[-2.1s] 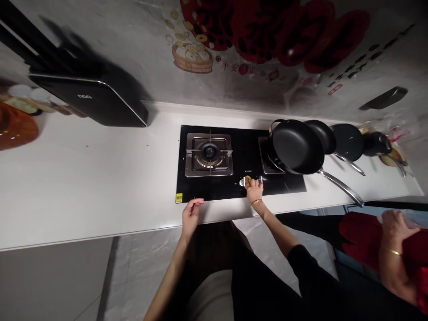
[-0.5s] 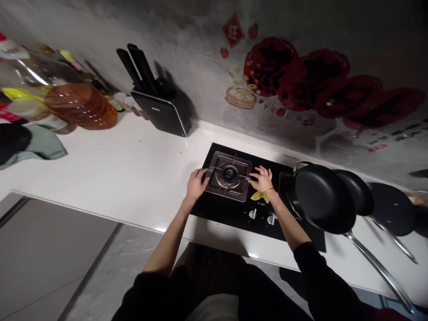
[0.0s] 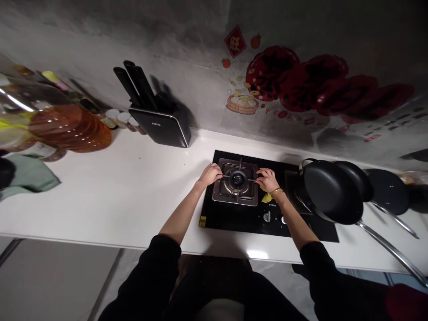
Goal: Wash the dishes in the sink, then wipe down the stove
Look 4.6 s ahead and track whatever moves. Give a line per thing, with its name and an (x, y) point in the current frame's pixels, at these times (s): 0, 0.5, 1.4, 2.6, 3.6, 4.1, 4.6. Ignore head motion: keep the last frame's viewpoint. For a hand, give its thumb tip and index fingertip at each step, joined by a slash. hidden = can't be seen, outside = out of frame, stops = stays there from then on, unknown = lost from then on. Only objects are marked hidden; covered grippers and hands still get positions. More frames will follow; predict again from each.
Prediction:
yellow cleaning cloth: (267, 197) (267, 197) (266, 189) (215, 152) (213, 155) (207, 187) (211, 173)
square black burner grate: (238, 180) (196, 176) (178, 179) stops
left hand: (223, 176)/(223, 178) (177, 171)/(177, 172) (199, 197)/(196, 203) (211, 215)/(217, 212) (203, 215)/(209, 211) (200, 207)/(206, 203) (193, 207)/(200, 204)
right hand: (256, 180)/(256, 183) (217, 175)/(218, 178) (265, 193)/(267, 185) (219, 160)/(214, 153) (213, 160)/(215, 154) (207, 196)/(209, 187) (213, 175)/(214, 170)

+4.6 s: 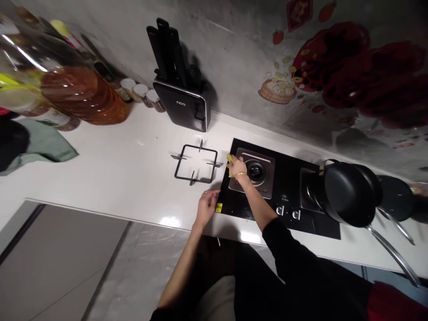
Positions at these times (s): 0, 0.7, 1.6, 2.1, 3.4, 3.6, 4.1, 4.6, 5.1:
yellow cleaning cloth: (231, 161) (224, 189) (230, 171) (228, 171) (228, 177) (226, 182) (236, 161) (241, 194) (254, 196)
left hand: (214, 194)/(220, 192) (218, 190)/(224, 187) (222, 178)/(227, 173) (217, 189)/(222, 183) (217, 191)/(223, 186) (218, 190)/(224, 185) (215, 194)/(219, 190) (224, 190)/(228, 186) (228, 194)/(232, 190)
right hand: (231, 163)/(232, 159) (225, 194)/(225, 187) (229, 178)/(228, 172) (231, 173)/(230, 170) (229, 175)/(229, 174) (228, 181)/(226, 180) (238, 166)/(238, 161) (246, 197)/(244, 188) (258, 194)/(258, 188)

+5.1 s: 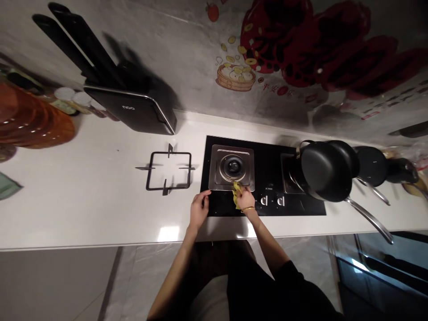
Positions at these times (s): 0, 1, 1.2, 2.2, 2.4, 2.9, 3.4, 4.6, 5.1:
yellow cleaning cloth: (237, 193) (235, 168) (244, 175) (237, 186) (220, 186) (254, 174) (247, 173) (248, 162) (260, 165)
left hand: (206, 196)/(211, 192) (211, 196)/(216, 191) (209, 197)/(214, 192) (207, 197)/(212, 192) (206, 197)/(210, 192) (213, 195)/(216, 190) (213, 198)/(215, 194) (221, 202)/(223, 197) (221, 203)/(223, 198)
right hand: (241, 189)/(240, 183) (239, 172)/(234, 165) (248, 175)/(243, 168) (236, 191)/(239, 181) (217, 194)/(220, 182) (254, 177)/(251, 168) (248, 176)/(245, 167) (253, 168)/(245, 162) (258, 159)/(253, 155)

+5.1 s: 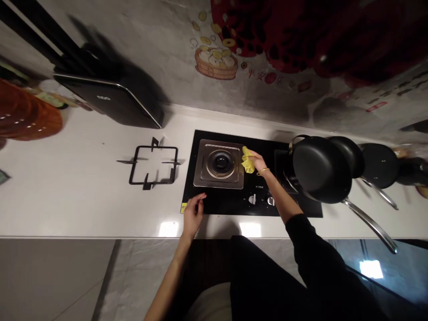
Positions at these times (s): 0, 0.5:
yellow cleaning cloth: (248, 160) (194, 185)
left hand: (201, 200)/(205, 194) (168, 207)/(176, 200)
right hand: (246, 155)/(241, 150) (198, 179)/(191, 179)

